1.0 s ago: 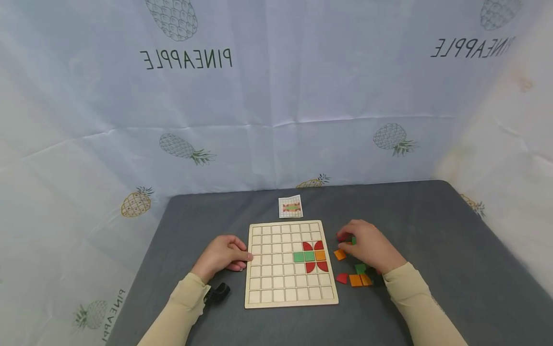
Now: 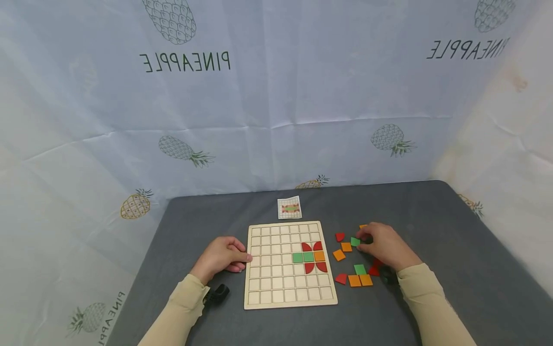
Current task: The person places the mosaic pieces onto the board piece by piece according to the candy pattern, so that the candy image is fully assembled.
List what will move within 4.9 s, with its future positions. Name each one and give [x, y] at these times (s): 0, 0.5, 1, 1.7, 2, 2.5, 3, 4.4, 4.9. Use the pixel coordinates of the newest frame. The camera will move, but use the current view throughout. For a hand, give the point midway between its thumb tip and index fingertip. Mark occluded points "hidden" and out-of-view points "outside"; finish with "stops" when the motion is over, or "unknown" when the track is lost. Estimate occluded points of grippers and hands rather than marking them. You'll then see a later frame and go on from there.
green square tile: [355, 241] [341, 240] [295, 250] [286, 258] stops
right hand: [359, 248] [343, 246] [298, 255] [287, 262] [287, 263] [286, 263] [303, 252] [360, 270] [358, 267]

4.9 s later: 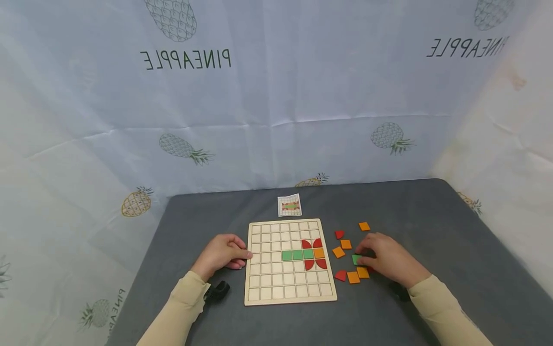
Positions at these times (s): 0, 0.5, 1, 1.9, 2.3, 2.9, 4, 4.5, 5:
green square tile: [357, 259] [357, 259] [357, 259] [305, 246] [278, 253] stops
right hand: [358, 264] [360, 264] [360, 264] [308, 253] [279, 260] [276, 261] [336, 233] [368, 228] [369, 230]

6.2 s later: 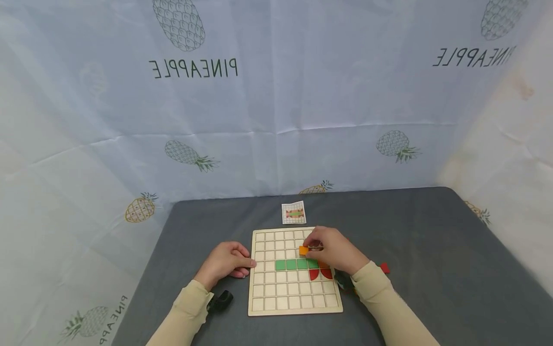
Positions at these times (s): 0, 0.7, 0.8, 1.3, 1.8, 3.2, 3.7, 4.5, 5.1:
orange square tile: [368, 282] [368, 282] [368, 282] [368, 282] [368, 282] [314, 269] [304, 274] stops
right hand: [305, 256] [303, 256] [303, 257] [317, 253] [363, 278] [317, 276] [308, 279] [308, 277] [350, 255]

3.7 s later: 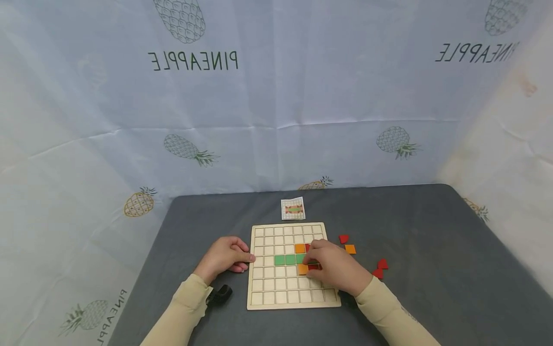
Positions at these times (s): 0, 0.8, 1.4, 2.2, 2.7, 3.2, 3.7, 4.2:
orange square tile: [350, 249] [350, 249] [350, 249] [351, 249] [324, 244] [293, 248] stops
right hand: [307, 275] [307, 272] [349, 250] [352, 254] [325, 249] [292, 253] stops

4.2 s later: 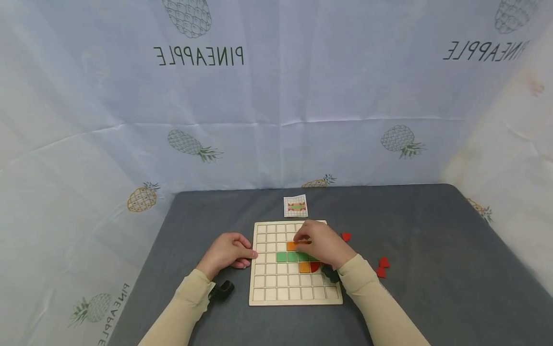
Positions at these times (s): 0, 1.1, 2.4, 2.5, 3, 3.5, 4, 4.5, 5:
orange square tile: hidden [360, 281] [304, 266] [298, 267] stops
right hand: [294, 250] [362, 289] [308, 272] [302, 273] [296, 274] [298, 274] [318, 276] [351, 288] [350, 287]

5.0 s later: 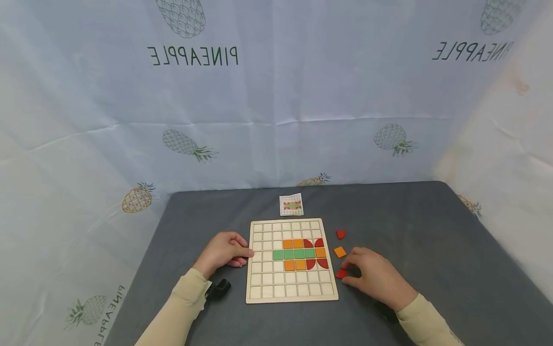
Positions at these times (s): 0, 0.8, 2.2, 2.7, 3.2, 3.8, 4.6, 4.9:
red quarter-circle tile: [341, 274] [324, 257] [277, 245] stops
right hand: [344, 282] [328, 263] [277, 249] [278, 249] [298, 248] [368, 256] [385, 267] [374, 267]

